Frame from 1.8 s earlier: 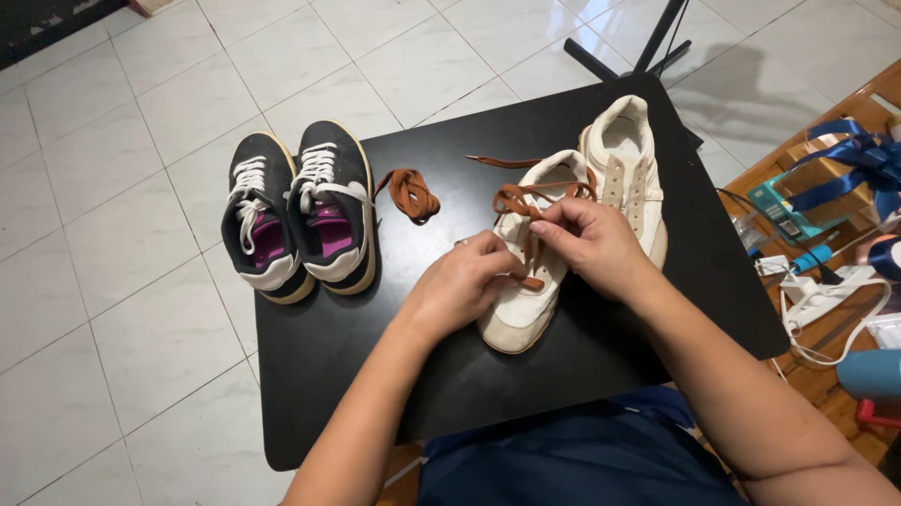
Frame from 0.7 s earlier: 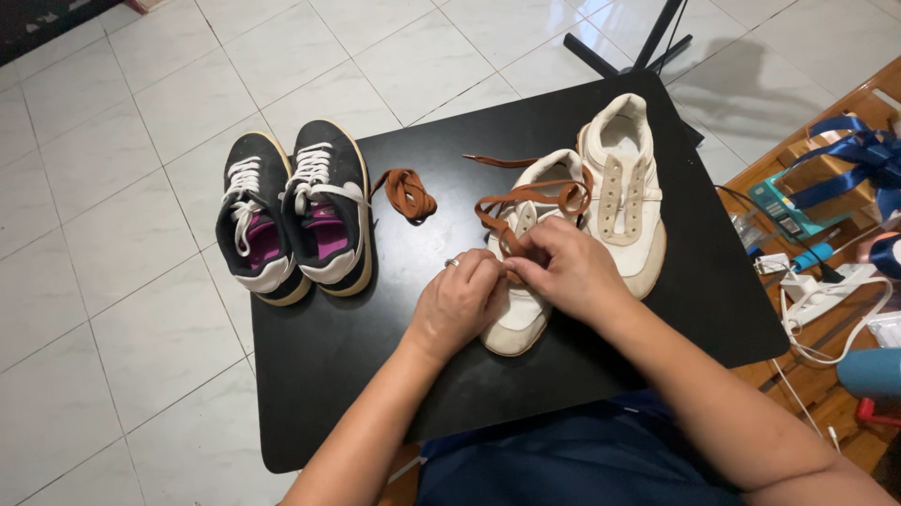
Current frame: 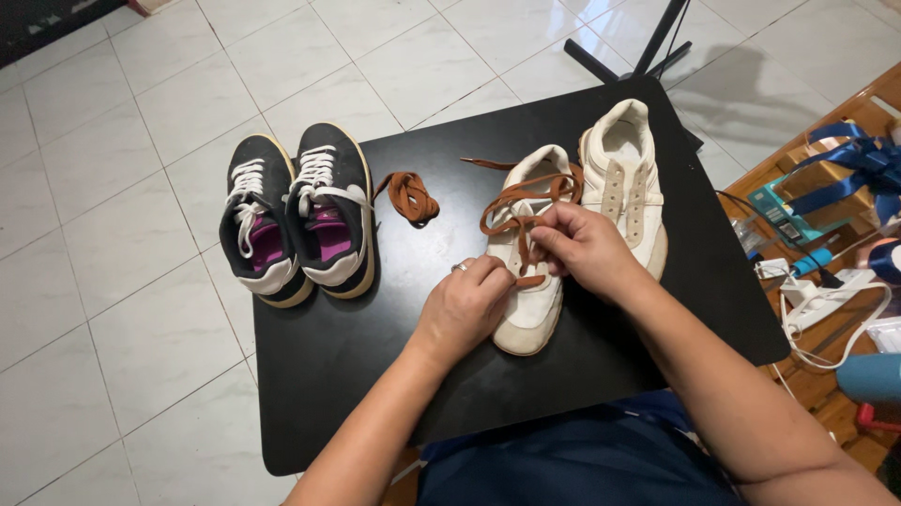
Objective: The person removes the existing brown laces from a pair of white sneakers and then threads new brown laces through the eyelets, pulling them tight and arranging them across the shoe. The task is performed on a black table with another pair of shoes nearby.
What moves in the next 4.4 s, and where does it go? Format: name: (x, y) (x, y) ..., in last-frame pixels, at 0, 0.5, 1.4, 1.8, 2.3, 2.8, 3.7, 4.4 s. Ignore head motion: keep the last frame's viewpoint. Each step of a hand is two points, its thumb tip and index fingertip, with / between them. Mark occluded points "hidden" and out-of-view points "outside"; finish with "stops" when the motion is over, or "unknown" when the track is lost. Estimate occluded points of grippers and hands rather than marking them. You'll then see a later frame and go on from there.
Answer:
white sneaker: (532, 253) (531, 252) (527, 250) (524, 254) (506, 247) stops
brown shoelace: (521, 211) (522, 206) (534, 193) (534, 192) (488, 186) (482, 185) stops
left hand: (507, 292)/(504, 283) (501, 290)/(509, 279) (491, 241)/(527, 221) (520, 240)/(519, 212) (492, 216)/(471, 207) (498, 241)/(501, 228) (513, 227)/(508, 225) (512, 220)/(501, 210)
right hand: (535, 230)/(538, 241) (538, 219)/(543, 224) (532, 290)/(534, 282) (540, 301)/(547, 283) (536, 269)/(537, 258) (534, 278)/(535, 267) (524, 277)/(524, 268) (542, 257)/(541, 235)

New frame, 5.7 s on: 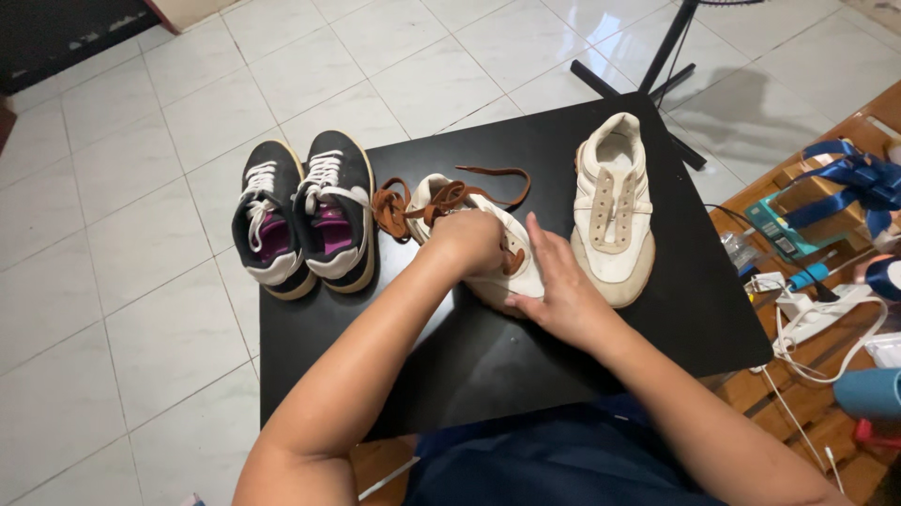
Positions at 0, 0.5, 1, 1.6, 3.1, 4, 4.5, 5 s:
white sneaker: (487, 250) (490, 250) (497, 256) (503, 256) (503, 256) (503, 256) (503, 256) (515, 256)
brown shoelace: (458, 200) (457, 195) (505, 213) (519, 209) (525, 186) (484, 190) (493, 193) (544, 247)
left hand: (502, 261)/(489, 253) (499, 251)/(494, 243) (496, 195)/(488, 198) (511, 175)/(499, 188) (519, 75)/(487, 125) (607, 269)/(556, 261) (419, 89)/(396, 70) (560, 277)/(532, 249)
right hand: (509, 303)/(532, 214) (512, 305)/(536, 220) (521, 319)/(549, 242) (526, 212)/(514, 227) (607, 178)/(566, 188) (513, 143)/(475, 173) (566, 155)/(544, 154) (581, 262)/(559, 228)

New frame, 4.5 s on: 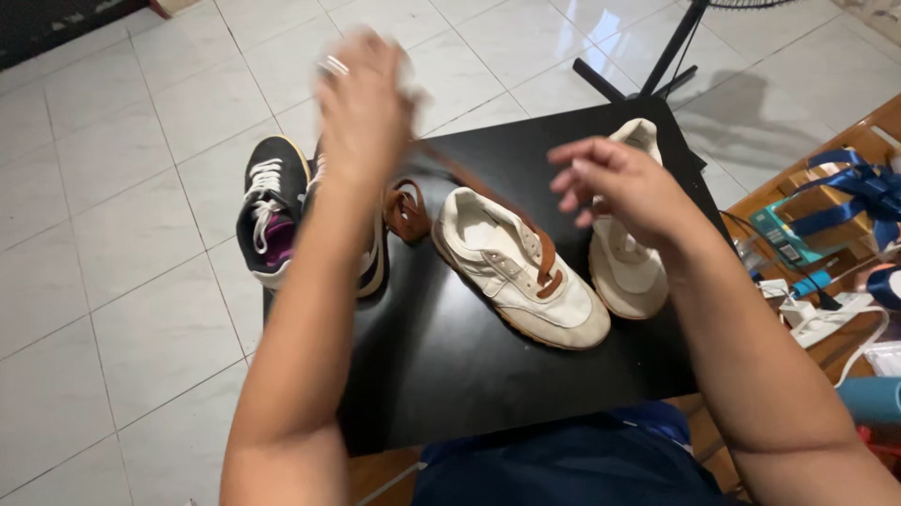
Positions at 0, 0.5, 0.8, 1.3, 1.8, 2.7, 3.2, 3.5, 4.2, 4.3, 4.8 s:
white sneaker: (518, 273) (536, 281) (539, 276) (531, 281) (531, 278) (531, 266) (533, 261) (535, 261) (521, 268) (524, 271) (540, 269)
brown shoelace: (500, 204) (551, 260) (557, 267) (548, 230) (528, 220) (544, 219) (549, 223) (539, 221) (527, 225) (544, 204) (594, 239)
left hand: (429, 99)/(406, 79) (566, 291)/(538, 262) (549, 287)/(542, 267) (543, 250)/(543, 242) (508, 171)/(498, 174) (542, 272)/(532, 273) (549, 279)/(540, 269) (543, 278)/(532, 271) (530, 268)/(531, 261) (530, 267)/(531, 262) (521, 257)/(524, 262)
right hand: (575, 168)/(553, 167) (587, 275)/(565, 239) (574, 310)/(583, 244) (557, 318)/(584, 241) (568, 299)/(566, 250) (578, 237)/(573, 230) (579, 240)/(575, 233) (575, 242)/(570, 229) (595, 248)/(589, 254) (661, 218)/(648, 229) (770, 193)/(772, 177)

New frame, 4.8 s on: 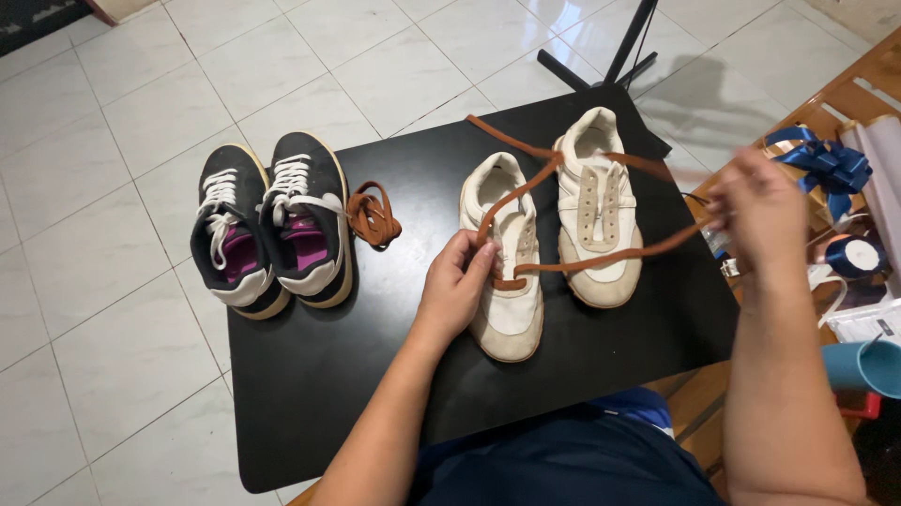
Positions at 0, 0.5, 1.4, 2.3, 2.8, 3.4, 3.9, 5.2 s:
brown shoelace: (563, 225) (522, 265) (528, 258) (547, 248) (541, 254) (538, 254) (528, 261) (513, 264)
left hand: (493, 249)/(496, 253) (495, 247)/(497, 243) (503, 245)/(512, 240) (482, 257)/(492, 241) (501, 299)/(497, 268) (497, 293)/(485, 275) (491, 291)/(495, 275) (471, 278)/(480, 251)
right hand: (726, 169)/(727, 153) (546, 260)/(545, 246) (532, 243)/(520, 250) (585, 200)/(572, 204) (584, 205)/(572, 211) (592, 207)/(579, 212) (545, 243)/(539, 226) (498, 267)/(504, 268)

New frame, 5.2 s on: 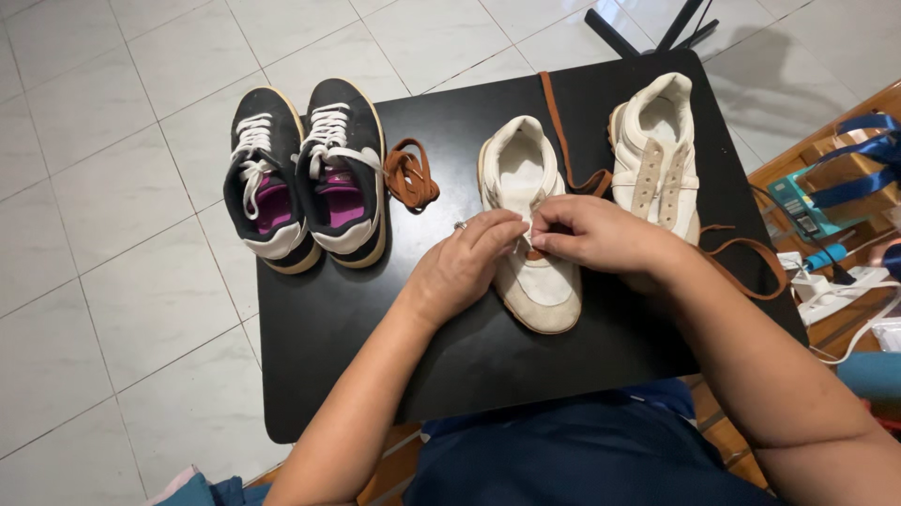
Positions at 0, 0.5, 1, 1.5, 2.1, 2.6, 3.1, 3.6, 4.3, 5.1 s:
brown shoelace: (552, 242) (549, 250) (573, 239) (616, 237) (573, 220) (597, 235) (594, 246) (599, 267) (590, 256) (581, 254)
left hand: (508, 252)/(521, 225) (494, 250)/(523, 222) (557, 258)/(559, 244) (568, 234)/(579, 216) (417, 242)/(429, 255) (547, 237)/(547, 201) (567, 257)/(552, 255) (560, 315)/(537, 314) (539, 236)/(535, 228) (550, 248)/(547, 235)
right hand: (536, 243)/(541, 245) (550, 259)/(550, 251) (583, 238)/(589, 251) (664, 213)/(662, 249) (743, 167)/(716, 186) (661, 208)/(651, 227) (658, 226)/(646, 233) (663, 202)/(652, 210) (585, 229)/(585, 226) (574, 242)/(577, 227)

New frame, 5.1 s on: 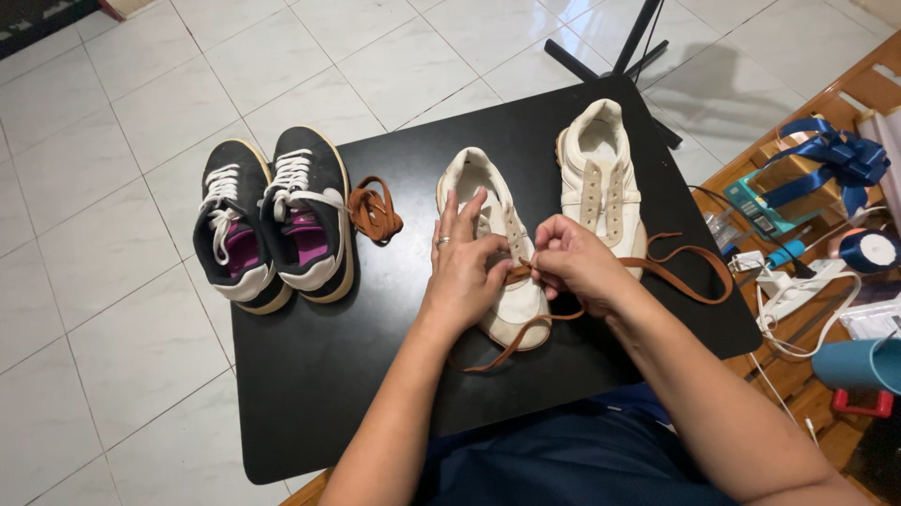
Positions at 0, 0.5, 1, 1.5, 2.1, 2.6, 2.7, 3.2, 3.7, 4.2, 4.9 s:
brown shoelace: (541, 270) (537, 269) (534, 271) (530, 271) (511, 268) (499, 270) (502, 268) (502, 265) (507, 268) (516, 270) (514, 262)
left hand: (511, 266)/(506, 254) (510, 265)/(507, 251) (512, 266)/(509, 252) (505, 263)/(497, 255) (467, 237)/(461, 230) (383, 185)/(382, 169) (463, 226)/(468, 209) (451, 196)/(453, 197) (473, 246)/(491, 225) (496, 261)/(491, 249) (490, 231)/(488, 227)
right hand: (534, 258)/(536, 244) (534, 254)/(539, 241) (523, 259)/(530, 250) (522, 242)/(501, 214) (529, 229)/(522, 223) (540, 228)/(530, 225) (538, 232)/(524, 225) (540, 246)/(527, 239) (535, 270)/(526, 257) (545, 259)/(546, 269) (517, 234)/(509, 220)

